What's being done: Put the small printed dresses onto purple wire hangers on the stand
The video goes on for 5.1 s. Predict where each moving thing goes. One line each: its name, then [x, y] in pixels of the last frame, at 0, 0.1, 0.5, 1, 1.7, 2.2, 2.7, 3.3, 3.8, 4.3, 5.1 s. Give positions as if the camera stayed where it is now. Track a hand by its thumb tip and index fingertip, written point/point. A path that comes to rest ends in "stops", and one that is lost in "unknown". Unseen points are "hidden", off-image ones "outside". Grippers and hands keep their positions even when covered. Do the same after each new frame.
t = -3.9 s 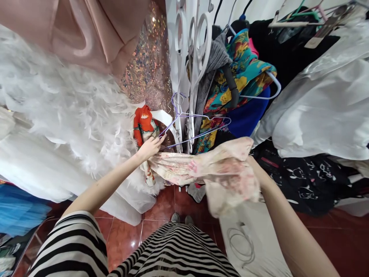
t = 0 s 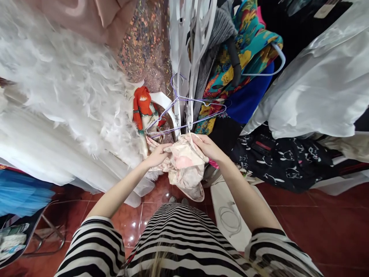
cream and pink floral dress: [186, 164] [183, 165] [172, 165] [186, 159] [208, 167] [191, 159] [190, 158] [189, 156] [188, 151] [196, 148] [195, 143]
left hand: [172, 154]/[175, 154] [172, 154]/[175, 155] [180, 153]/[180, 152] [181, 169]/[184, 157] [164, 168]/[165, 170] [185, 167]/[185, 158] [177, 157]/[170, 161] [168, 148]/[162, 148] [164, 133]/[163, 132] [185, 120]/[185, 121] [184, 101]/[185, 102]
right hand: [186, 138]/[182, 144] [186, 139]/[182, 142] [182, 153]/[178, 154] [198, 139]/[198, 142] [226, 128]/[224, 134] [192, 138]/[189, 141] [214, 135]/[209, 136] [214, 132]/[215, 136] [213, 135]/[214, 139] [210, 126]/[211, 127] [215, 124]/[216, 127]

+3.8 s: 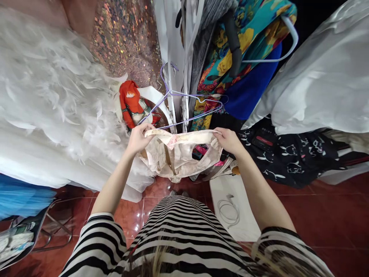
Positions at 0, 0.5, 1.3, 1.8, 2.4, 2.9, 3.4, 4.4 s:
cream and pink floral dress: [182, 152] [191, 149] [190, 142] [190, 144] [190, 145] [187, 150] [191, 150] [204, 149]
light purple wire hanger: [174, 109] [175, 108] [177, 107] [178, 108] [176, 111] [174, 113] [173, 114] [166, 113]
left hand: [154, 134]/[154, 133] [179, 118]/[178, 119] [177, 96]/[178, 97] [178, 96]/[180, 94] [174, 105]/[178, 93] [166, 117]/[170, 104] [158, 132]/[160, 129] [115, 112]/[127, 110]
right hand: [209, 133]/[210, 138] [205, 124]/[206, 125] [211, 122]/[212, 124] unknown

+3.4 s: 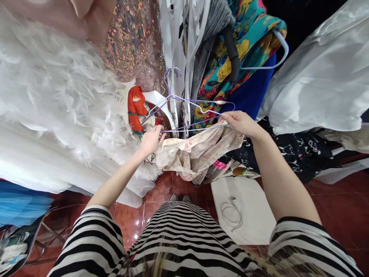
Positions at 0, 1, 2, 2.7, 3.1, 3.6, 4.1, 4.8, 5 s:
cream and pink floral dress: [195, 150] [207, 149] [206, 146] [196, 138] [192, 138] [188, 141] [188, 141] [190, 134] [190, 134]
light purple wire hanger: [178, 116] [172, 115] [173, 111] [174, 108] [172, 113] stops
left hand: [162, 134]/[164, 130] [123, 114]/[134, 113] [124, 114]/[131, 114] [132, 115]/[137, 112] [136, 118]/[141, 116] [137, 119]/[143, 118] stops
right hand: [214, 114]/[218, 125] [212, 113]/[215, 122] [215, 111]/[215, 112] [198, 94]/[193, 92] [195, 103]/[193, 94] [193, 110]/[190, 109] [192, 110]/[194, 115] [186, 96]/[198, 105] [186, 98]/[196, 107]

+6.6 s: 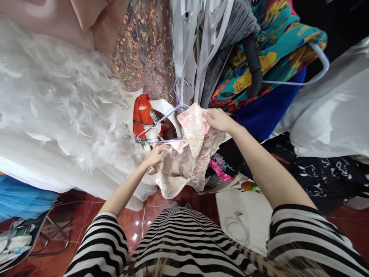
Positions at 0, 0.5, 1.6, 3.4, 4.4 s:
cream and pink floral dress: [186, 152] [183, 150] [188, 153] [180, 154] [177, 147]
left hand: [165, 151]/[170, 150] [150, 152]/[149, 150] [169, 164]/[166, 164] unknown

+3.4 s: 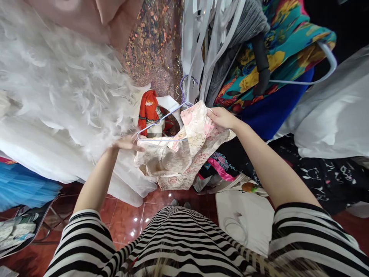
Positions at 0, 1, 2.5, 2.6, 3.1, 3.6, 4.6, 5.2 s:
cream and pink floral dress: [183, 150] [181, 143] [185, 142] [184, 143] [187, 144] [185, 147] stops
right hand: [200, 111]/[208, 119] [205, 112]/[206, 113] [206, 112]/[205, 114] [205, 112]/[204, 114] [205, 114]/[203, 117] [207, 117]/[205, 119] [215, 107]/[208, 113] [196, 112]/[194, 112]

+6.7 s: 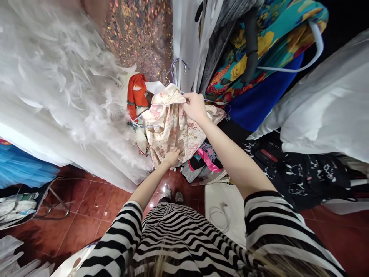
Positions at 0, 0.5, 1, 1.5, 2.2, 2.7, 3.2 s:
cream and pink floral dress: [175, 128] [175, 128] [171, 131] [174, 134] [180, 131] stops
left hand: [174, 157]/[179, 151] [175, 170]/[175, 164] unknown
right hand: [175, 100]/[177, 106] [176, 98]/[177, 102] [174, 97]/[176, 97] [170, 111]/[174, 96] [187, 157]/[186, 154] [174, 175]/[172, 173] [172, 172]/[172, 172]

